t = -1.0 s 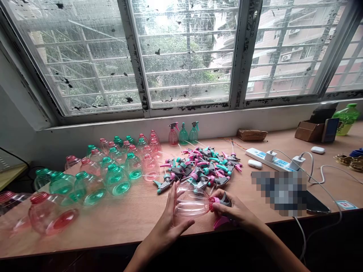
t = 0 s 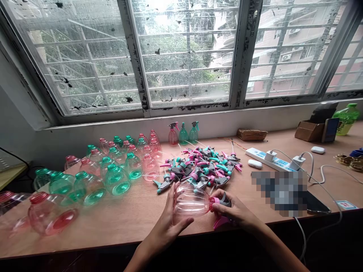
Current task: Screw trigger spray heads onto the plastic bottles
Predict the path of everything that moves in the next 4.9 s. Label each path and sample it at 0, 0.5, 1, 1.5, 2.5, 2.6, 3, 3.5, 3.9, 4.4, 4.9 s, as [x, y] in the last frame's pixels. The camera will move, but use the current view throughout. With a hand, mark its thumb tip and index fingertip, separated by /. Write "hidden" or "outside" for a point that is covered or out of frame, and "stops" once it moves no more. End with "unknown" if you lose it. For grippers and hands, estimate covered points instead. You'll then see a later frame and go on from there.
left hand: [191, 217]/[175, 182] [192, 219]/[176, 182] [192, 218]/[175, 182] [192, 218]/[175, 182] [187, 205]/[180, 186] [186, 205]/[180, 188] [181, 201]/[181, 194] [188, 212]/[179, 185] [183, 204]/[180, 186] [185, 210]/[179, 185] [185, 208]/[180, 186]
right hand: [213, 205]/[213, 204] [213, 204]/[213, 204] [212, 204]/[213, 204] [213, 204]/[213, 204] [211, 210]/[211, 200] [210, 210]/[211, 200] [210, 216]/[209, 204] [211, 212]/[214, 206] [211, 215]/[212, 206] stops

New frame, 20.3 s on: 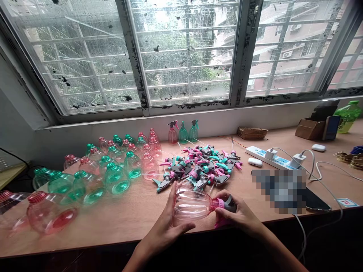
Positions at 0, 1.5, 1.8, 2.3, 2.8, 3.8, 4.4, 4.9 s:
left hand: [193, 222]/[175, 181] [187, 216]/[175, 184] [190, 219]/[175, 181] [191, 220]/[174, 181] [191, 220]/[175, 182] [189, 216]/[176, 183] stops

